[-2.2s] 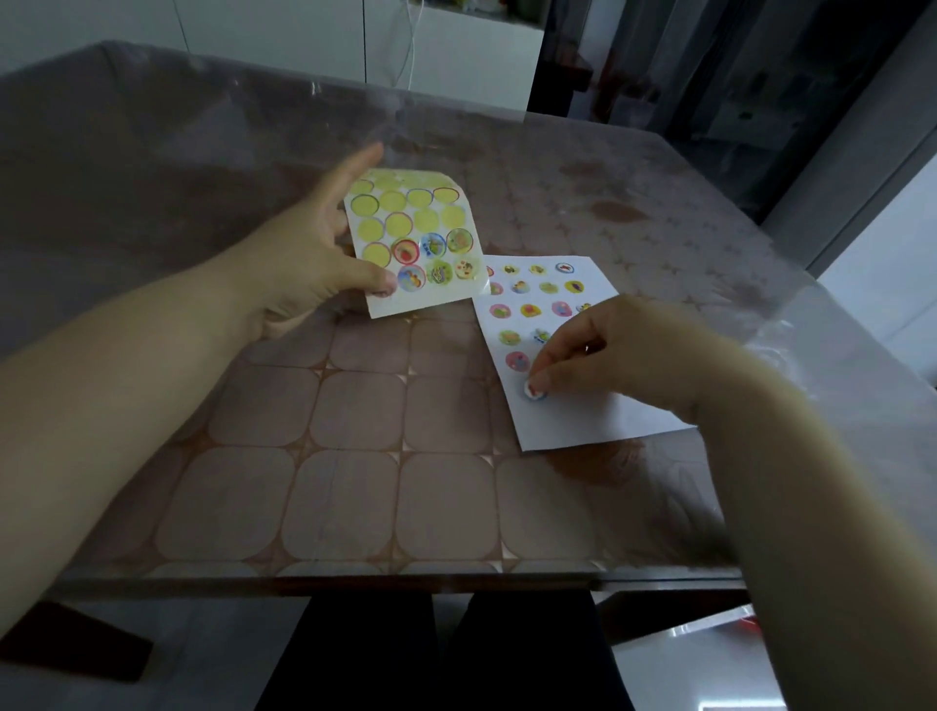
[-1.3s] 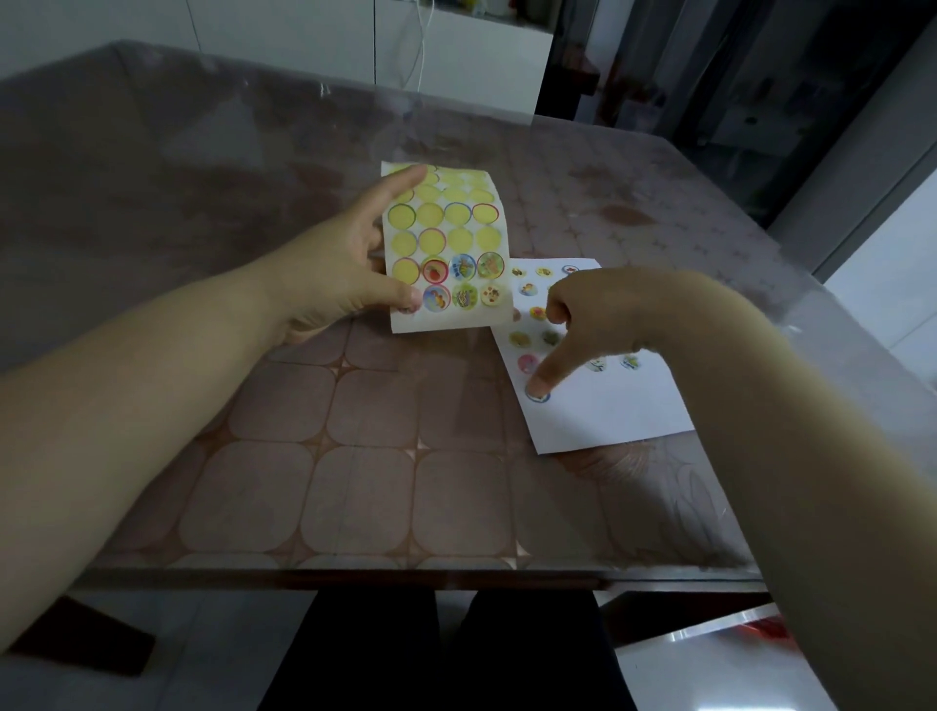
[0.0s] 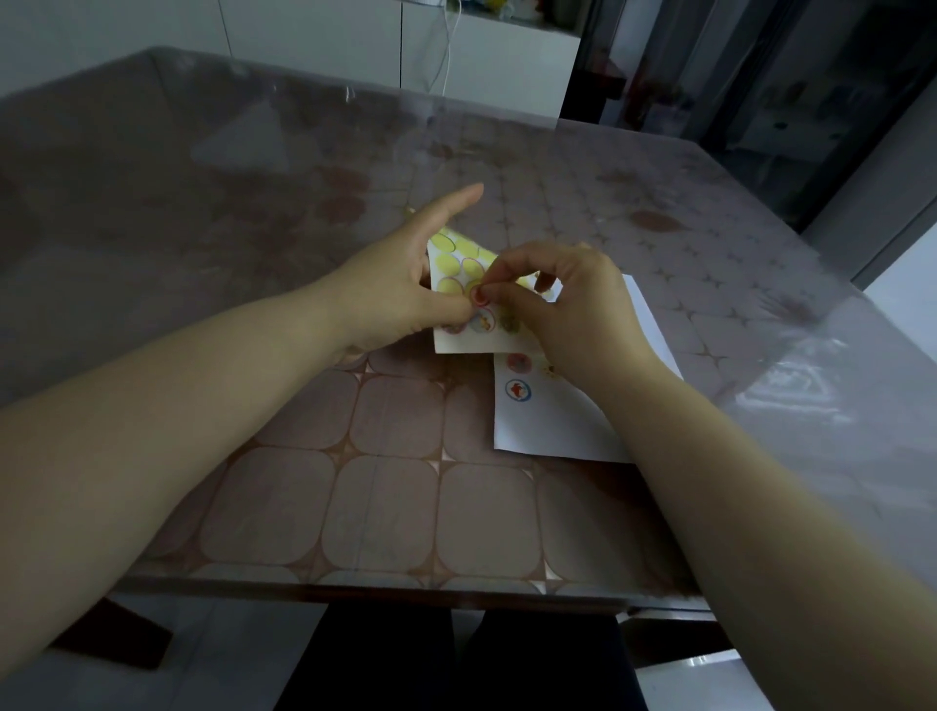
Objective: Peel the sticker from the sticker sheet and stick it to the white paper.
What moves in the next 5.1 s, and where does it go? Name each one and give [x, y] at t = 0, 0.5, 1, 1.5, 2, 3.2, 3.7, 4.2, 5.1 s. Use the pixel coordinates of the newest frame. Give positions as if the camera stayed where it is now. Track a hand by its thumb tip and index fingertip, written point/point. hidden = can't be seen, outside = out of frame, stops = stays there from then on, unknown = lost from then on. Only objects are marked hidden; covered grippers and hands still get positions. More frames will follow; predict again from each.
yellow sticker sheet: [468, 281] [470, 277] [463, 248] [472, 261] [476, 258] [466, 268] [477, 271] [479, 285] [458, 303]
red-rimmed round sticker: [479, 295] [484, 281] [567, 381] [558, 399] [561, 396] stops
blue and green round sticker: [498, 263] [498, 263] [498, 263] [498, 263] [498, 263] [503, 284] [507, 281] [516, 278] [607, 396]
left hand: [468, 316]/[487, 191] [482, 316]/[493, 173] [471, 291]/[459, 157] [465, 302]/[469, 174] [477, 303]/[479, 168] [490, 289]/[503, 164] [497, 294]/[501, 164] [493, 305]/[499, 178] [442, 291]/[473, 221]
right hand: [487, 286]/[484, 290] [484, 277]/[485, 279] [551, 389]/[566, 376] [539, 402]/[557, 361] [543, 390]/[611, 353] [494, 286]/[497, 257] [509, 270]/[500, 265] [516, 275]/[509, 283] [587, 387]/[590, 387]

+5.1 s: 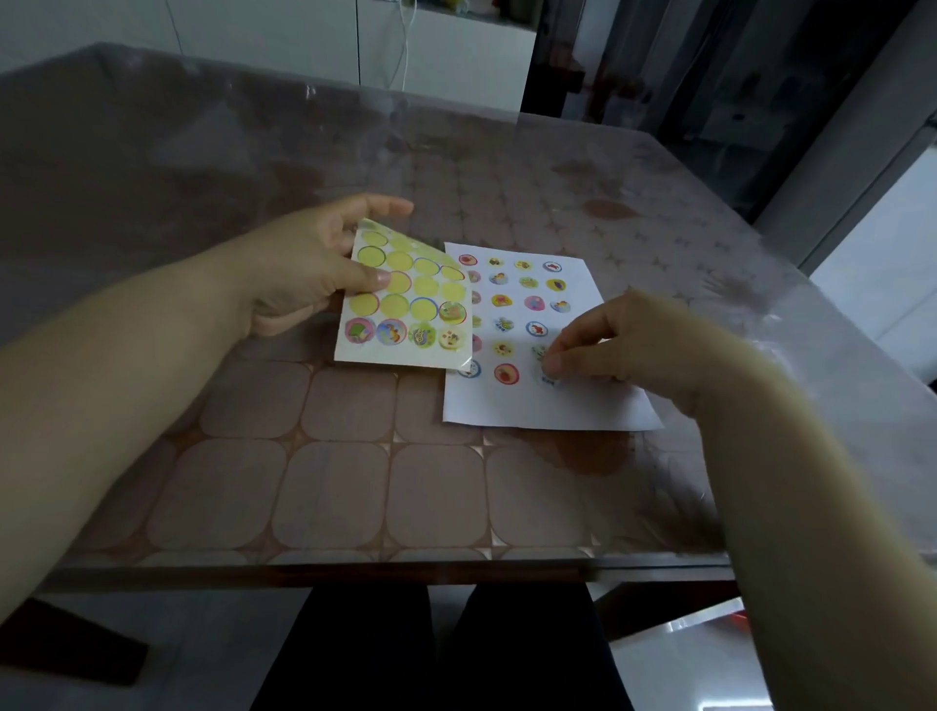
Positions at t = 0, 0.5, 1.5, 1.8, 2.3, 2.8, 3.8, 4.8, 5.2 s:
yellow sticker sheet: [410, 293] [412, 282] [415, 265] [414, 269] [407, 274] [406, 279] [415, 276] [391, 275] [370, 257]
yellow-green round sticker: [452, 312] [452, 312] [468, 291] [477, 279] [495, 265] [599, 362] [586, 374] hidden hidden
pink sticker with green figure: [359, 330] [359, 330] [359, 330] [359, 330] [359, 330] [359, 330] [359, 330] [375, 326] [369, 303]
left hand: [393, 282]/[421, 213] [397, 270]/[418, 189] [405, 264]/[416, 170] [404, 269]/[416, 172] [394, 271]/[407, 177] [388, 271]/[400, 182] [391, 263]/[398, 174] [387, 286]/[430, 196] [379, 295]/[371, 162]
right hand: [536, 368]/[538, 368] [533, 377]/[552, 349] [461, 292]/[463, 274] [472, 278]/[472, 283] [506, 269]/[503, 262] [592, 366]/[591, 353] [570, 369]/[604, 325] [373, 322]/[374, 314] [384, 302]/[381, 304]

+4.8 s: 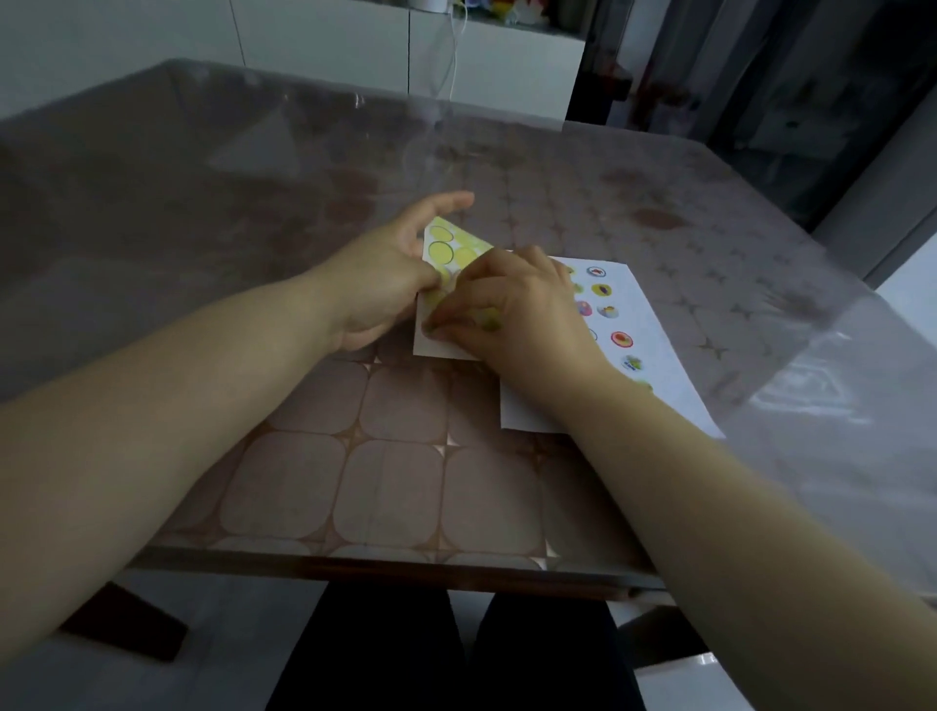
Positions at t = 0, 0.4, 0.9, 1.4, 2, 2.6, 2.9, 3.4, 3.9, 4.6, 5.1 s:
yellow sticker sheet: [452, 279] [436, 262] [429, 308] stops
pink sticker with green figure: [432, 328] [430, 306] [430, 334] [439, 298] [527, 408] [528, 397] stops
light blue sticker with yellow figure: [456, 328] [456, 328] [456, 328] [456, 328] [456, 328] [456, 328] [456, 328] [456, 328] [456, 328] [456, 328] [397, 352]
left hand: [439, 290]/[484, 202] [430, 298]/[428, 169] [458, 355]/[498, 283] [455, 373]/[486, 296] [399, 371]/[458, 278] [401, 381]/[445, 279] [406, 384]/[446, 282] [394, 380]/[452, 276] [392, 377]/[449, 286] [395, 375]/[447, 299] [393, 371]/[447, 313]
right hand: [426, 324]/[426, 317] [438, 305]/[435, 307] [439, 334]/[431, 327] [443, 294]/[441, 292] [508, 395]/[522, 407] [510, 394]/[578, 359] [514, 363]/[559, 361] [407, 344]/[395, 333] [399, 348]/[392, 331] [394, 357]/[398, 320] [390, 353]/[391, 324]

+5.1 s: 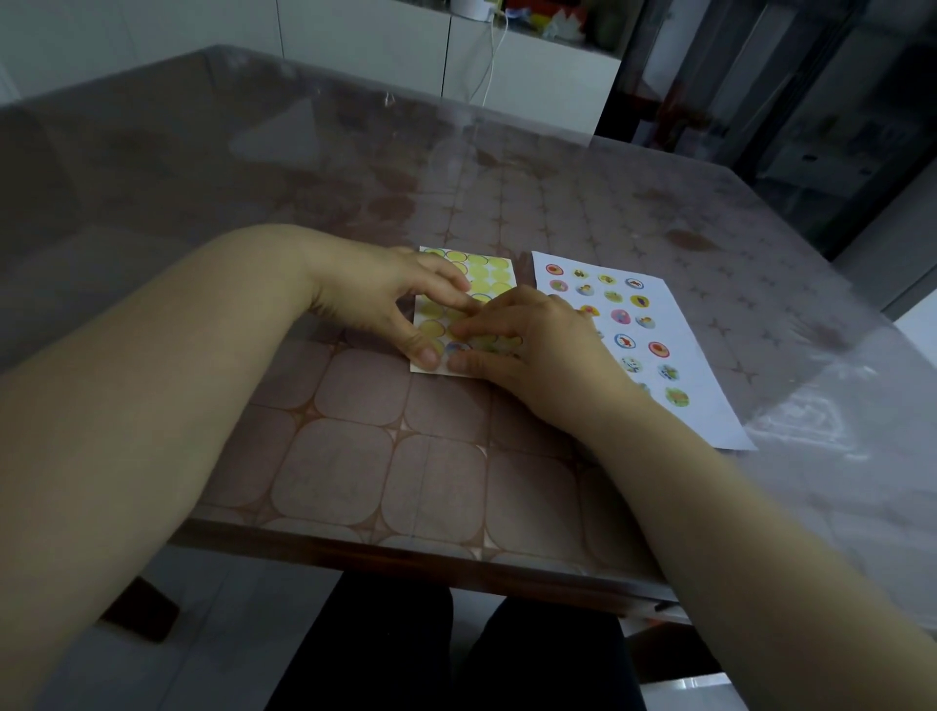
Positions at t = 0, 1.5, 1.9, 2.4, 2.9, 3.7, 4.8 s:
light blue sticker with yellow figure: [455, 350] [624, 402] [609, 408] [604, 407] hidden hidden [603, 410]
green round sticker: [492, 352] [492, 352] [492, 352] [492, 352] [492, 352] [491, 351] [641, 342]
left hand: [441, 369]/[491, 317] [445, 376]/[488, 324] [473, 349]/[491, 300] [470, 345]/[505, 294] [484, 362]/[519, 302] [490, 372]/[520, 330] [505, 361]/[525, 318]
right hand: [438, 351]/[438, 323] [609, 390]/[612, 407] [593, 392]/[603, 399] [591, 408]/[656, 378] [485, 346]/[482, 336] [489, 339]/[489, 344] [629, 325]/[625, 332]

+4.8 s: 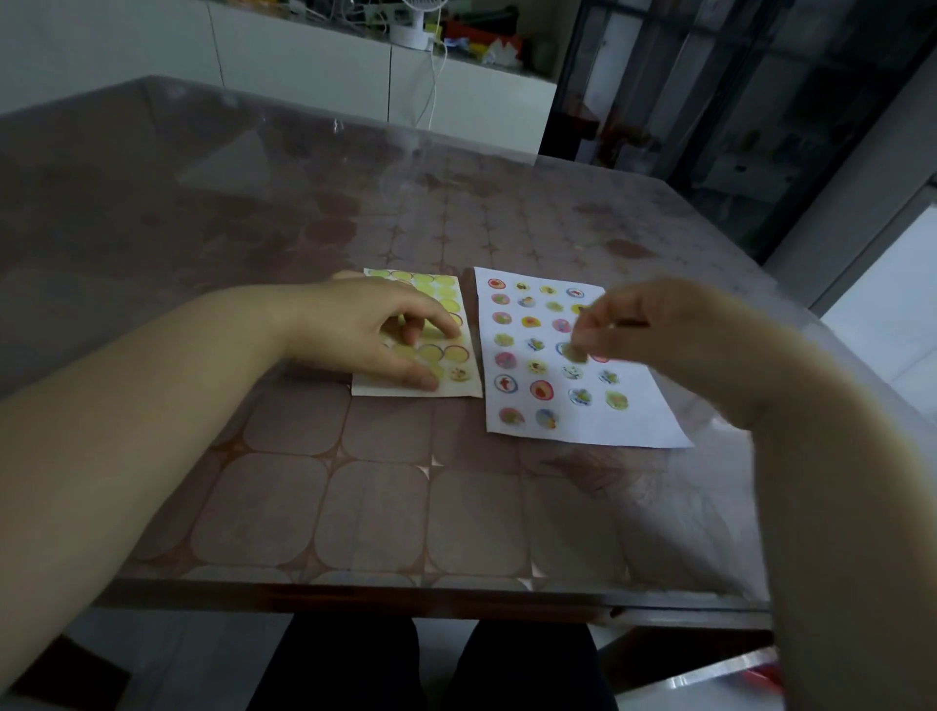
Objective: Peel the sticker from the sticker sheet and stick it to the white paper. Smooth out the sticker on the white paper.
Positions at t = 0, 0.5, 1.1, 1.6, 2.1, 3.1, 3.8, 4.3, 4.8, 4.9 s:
white paper: [565, 352] [565, 352] [565, 352] [565, 352] [565, 352] [565, 352] [565, 352] [565, 352] [578, 386] [585, 393]
green round sticker: [575, 353] [600, 424] [596, 428] [614, 438] stops
cream sticker with orange pattern: [458, 374] [458, 374] [458, 374] [458, 374] [470, 355] [640, 417] [632, 433] [661, 470] stops
left hand: [448, 381]/[469, 336] [454, 390]/[478, 356] [455, 392]/[479, 328] [451, 387]/[476, 341] [448, 389]/[473, 348] [468, 367]/[494, 335] [487, 391]/[517, 369] [473, 368]/[476, 339] [477, 334]/[457, 309] [470, 329]/[488, 326]
right hand: [564, 337]/[561, 344] [583, 411]/[588, 418] [577, 423]/[605, 413] [450, 381]/[443, 360] [469, 340]/[463, 351] [629, 408]/[633, 406] [615, 428]/[633, 396] [647, 367]/[658, 363] [602, 441]/[577, 341] [608, 419]/[577, 339]

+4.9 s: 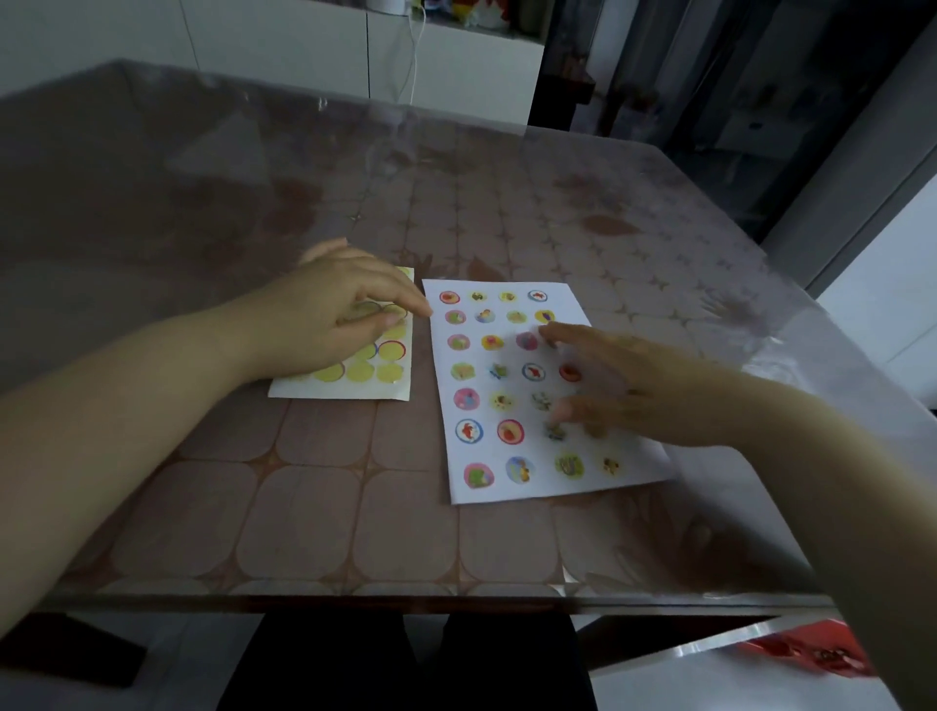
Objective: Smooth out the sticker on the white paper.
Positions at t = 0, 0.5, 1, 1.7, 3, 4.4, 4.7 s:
left hand: [407, 320]/[434, 314] [416, 303]/[418, 262] [405, 263]/[442, 261] [407, 295]/[464, 291] [407, 301]/[456, 302] [403, 298]/[454, 300] [400, 298]/[454, 296]
right hand: [547, 409]/[528, 324] [456, 303]/[433, 276] [484, 277]/[454, 241] [529, 300]/[481, 283] [584, 287]/[533, 286] [500, 303]/[483, 301] [493, 297]/[487, 304]

